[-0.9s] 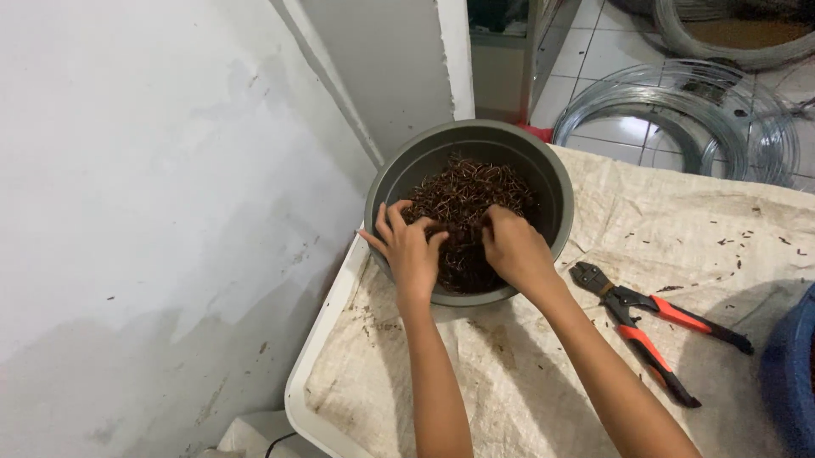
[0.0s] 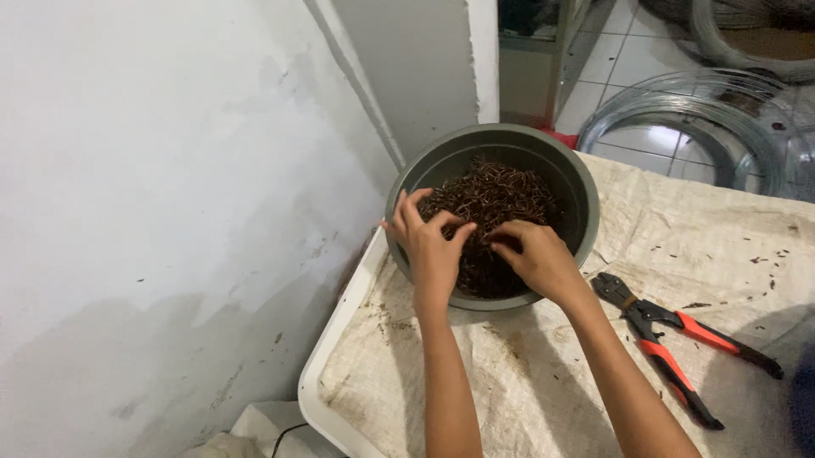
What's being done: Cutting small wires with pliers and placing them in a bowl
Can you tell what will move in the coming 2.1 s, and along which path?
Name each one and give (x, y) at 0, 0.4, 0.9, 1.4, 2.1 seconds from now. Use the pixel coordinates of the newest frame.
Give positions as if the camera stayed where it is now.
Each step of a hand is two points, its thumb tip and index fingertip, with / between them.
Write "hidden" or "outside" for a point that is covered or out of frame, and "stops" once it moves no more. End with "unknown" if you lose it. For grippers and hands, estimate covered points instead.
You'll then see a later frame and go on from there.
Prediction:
small brown wire piece: hidden hidden hidden (492, 239) (600, 238)
left hand: (473, 225)/(458, 229) (477, 232)/(463, 236) (491, 233)/(484, 235) (492, 239)/(486, 241) (598, 243)/(587, 240)
right hand: (492, 243)/(487, 232) (491, 257)/(485, 250) (501, 235)/(499, 232) (503, 239)/(498, 232) (672, 257)/(679, 240)

